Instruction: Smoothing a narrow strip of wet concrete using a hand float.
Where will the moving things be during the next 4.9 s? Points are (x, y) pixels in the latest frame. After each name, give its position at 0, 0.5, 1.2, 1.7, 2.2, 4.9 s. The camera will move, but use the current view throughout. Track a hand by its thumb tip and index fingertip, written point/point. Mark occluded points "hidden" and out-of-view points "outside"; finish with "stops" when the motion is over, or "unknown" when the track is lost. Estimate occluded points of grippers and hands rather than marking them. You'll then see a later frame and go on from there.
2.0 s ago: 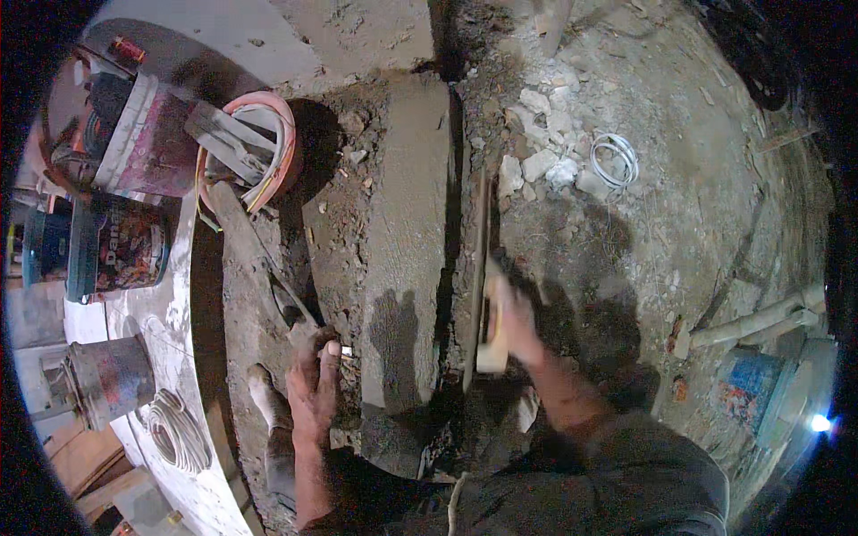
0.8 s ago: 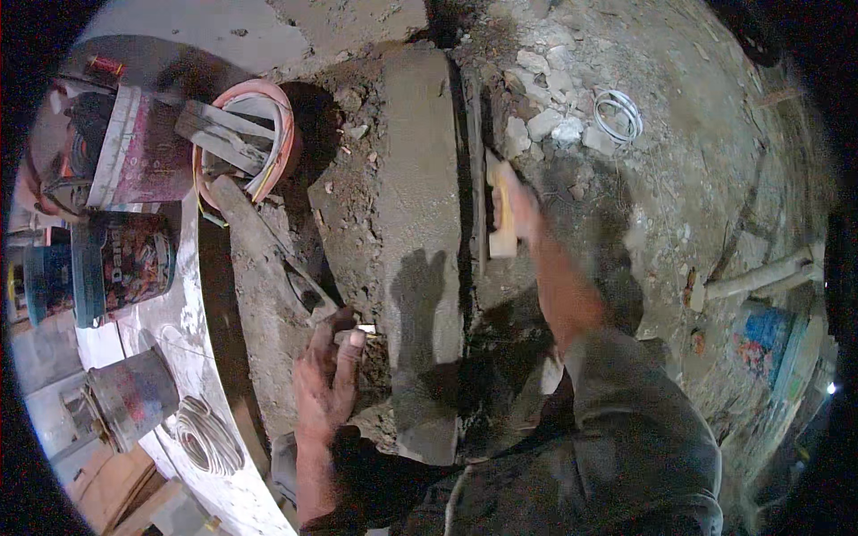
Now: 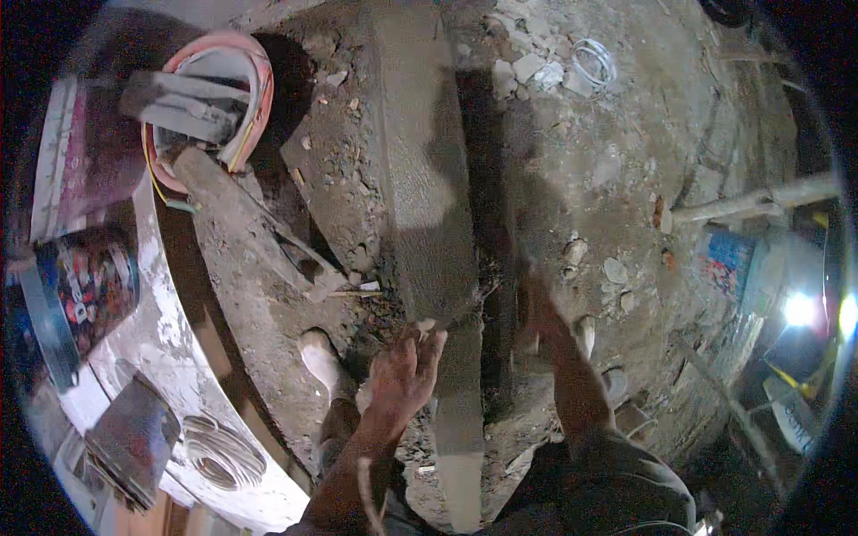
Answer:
long wooden hand float: (515, 275) (471, 180) (506, 190) (453, 144) (462, 172) (433, 298)
left hand: (445, 341)/(437, 325) (463, 361)/(462, 347) (463, 345)/(451, 340) (449, 348)/(440, 341) (442, 340)/(439, 335) (445, 327)/(444, 327)
right hand: (554, 246)/(532, 233) (482, 153)/(468, 172) (519, 216)/(523, 211) (457, 159)/(466, 150) (475, 210)/(494, 188) (467, 335)/(469, 325)

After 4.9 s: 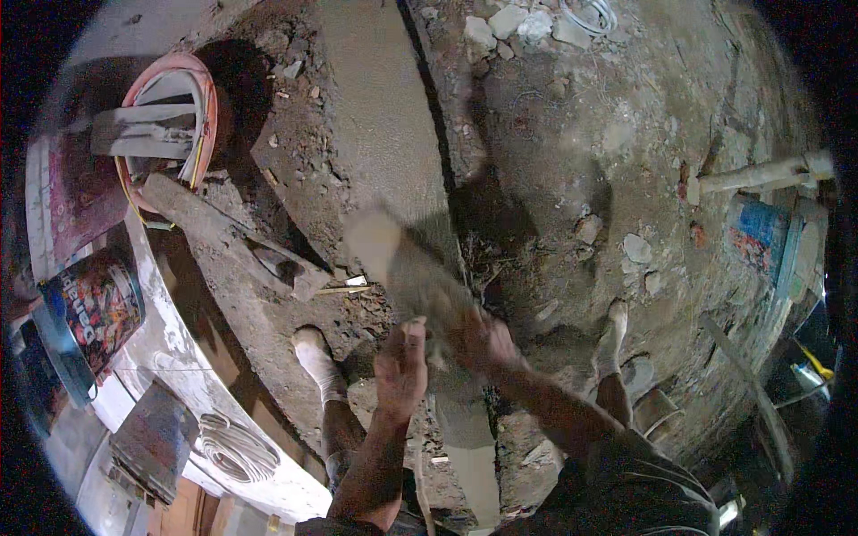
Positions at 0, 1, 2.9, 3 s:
long wooden hand float: (424, 288) (486, 335) (463, 225) (469, 336)
left hand: (423, 328)/(428, 325) (447, 326)/(448, 325) (450, 339)/(449, 332) (457, 337)/(458, 333)
right hand: (463, 329)/(467, 316) (516, 345)/(512, 330) (485, 225)/(482, 227) (511, 348)/(499, 339)

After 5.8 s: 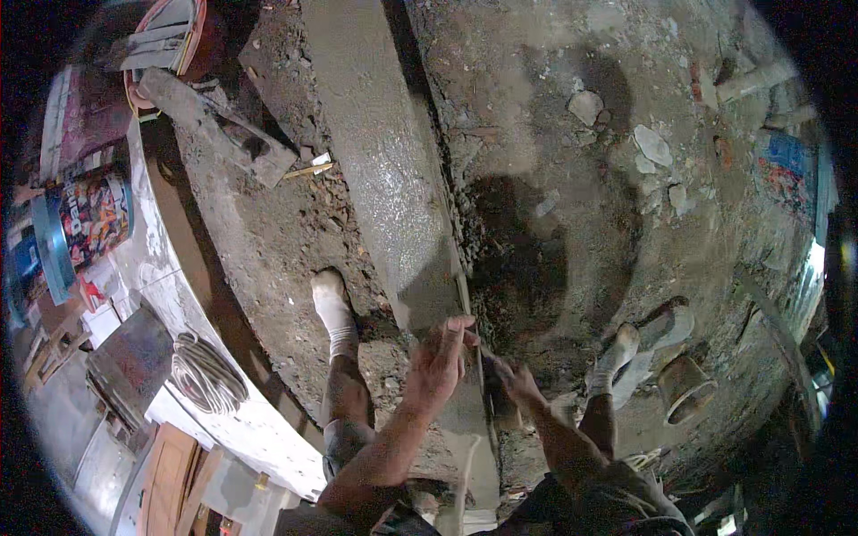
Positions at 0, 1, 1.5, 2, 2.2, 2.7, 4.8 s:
long wooden hand float: (480, 362) (422, 187) (438, 87) (438, 246) (451, 312) (450, 268) (511, 271)
left hand: (461, 318)/(474, 322) (381, 307)/(416, 305) (393, 298)/(432, 300) (397, 302)/(427, 300) (409, 300)/(442, 308) (443, 302)/(471, 311) (487, 283)/(504, 288)
right hand: (522, 346)/(509, 338) (426, 220)/(451, 189) (441, 103)/(469, 81) (456, 305)/(473, 265) (476, 367)/(497, 338) (464, 321)/(475, 294) (570, 279)/(552, 271)

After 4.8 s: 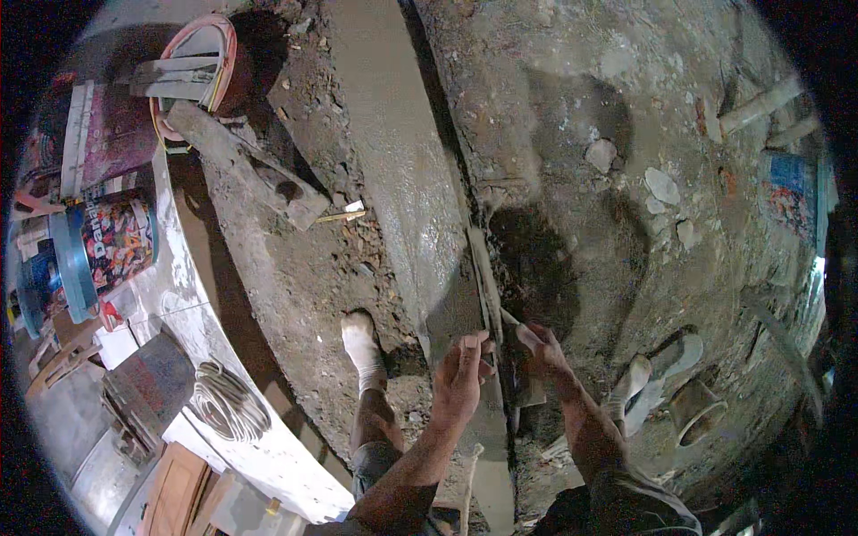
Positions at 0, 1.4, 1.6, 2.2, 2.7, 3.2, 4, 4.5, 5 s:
long wooden hand float: (496, 315) (516, 345) (462, 181) (443, 100) (482, 273) (408, 117) (499, 245) (461, 347) (485, 230)
left hand: (479, 336)/(493, 337) (448, 352)/(463, 349) (438, 345)/(455, 342) (397, 336)/(421, 331) (435, 344)/(449, 341) (414, 341)/(439, 339) (417, 361)/(424, 356) (399, 342)/(412, 337) (396, 345)/(397, 337)
right hand: (552, 318)/(534, 312) (531, 358)/(518, 352) (497, 197)/(484, 183) (434, 49)/(437, 66) (513, 281)/(506, 271) (410, 122)/(435, 102) (504, 273)/(505, 267) (488, 340)/(488, 334) (480, 244)/(470, 250)

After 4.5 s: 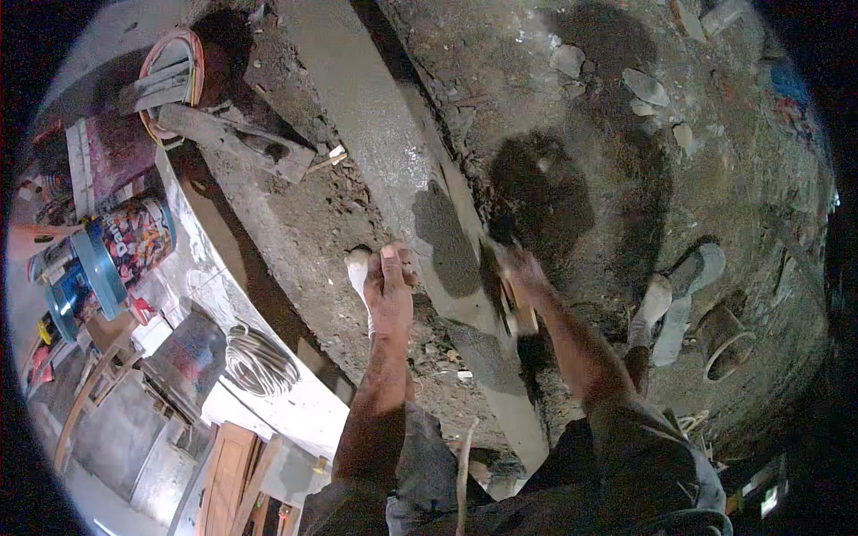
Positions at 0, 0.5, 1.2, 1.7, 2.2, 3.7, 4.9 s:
long wooden hand float: (489, 261) (495, 139) (503, 165) (522, 351) (471, 151) (496, 337) (584, 363)
left hand: (402, 243)/(420, 241) (407, 251)/(412, 246) (393, 248)/(399, 243) (480, 279)/(478, 274) (428, 286)/(431, 277) (450, 298)/(455, 291) (297, 368)/(320, 351)
right hand: (516, 253)/(517, 248) (490, 151)/(485, 160) (489, 148)/(485, 150) (560, 364)/(548, 357) (485, 131)/(484, 153) (519, 371)/(516, 357) (596, 413)/(597, 391)

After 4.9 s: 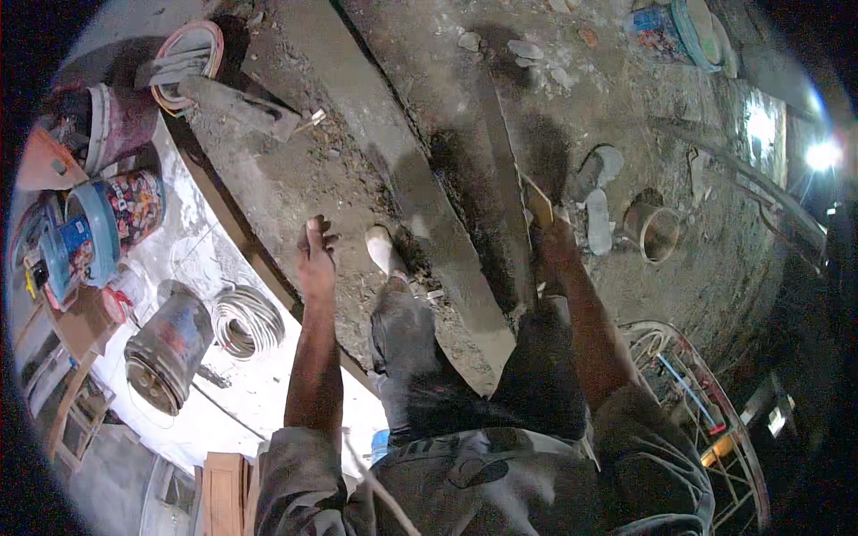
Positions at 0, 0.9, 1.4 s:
long wooden hand float: (512, 194) (433, 255) (509, 233)
left hand: (311, 223)/(325, 219) (289, 200)/(306, 197) (339, 233)/(357, 225)
right hand: (538, 226)/(532, 217) (450, 261)/(443, 247) (537, 265)/(539, 245)

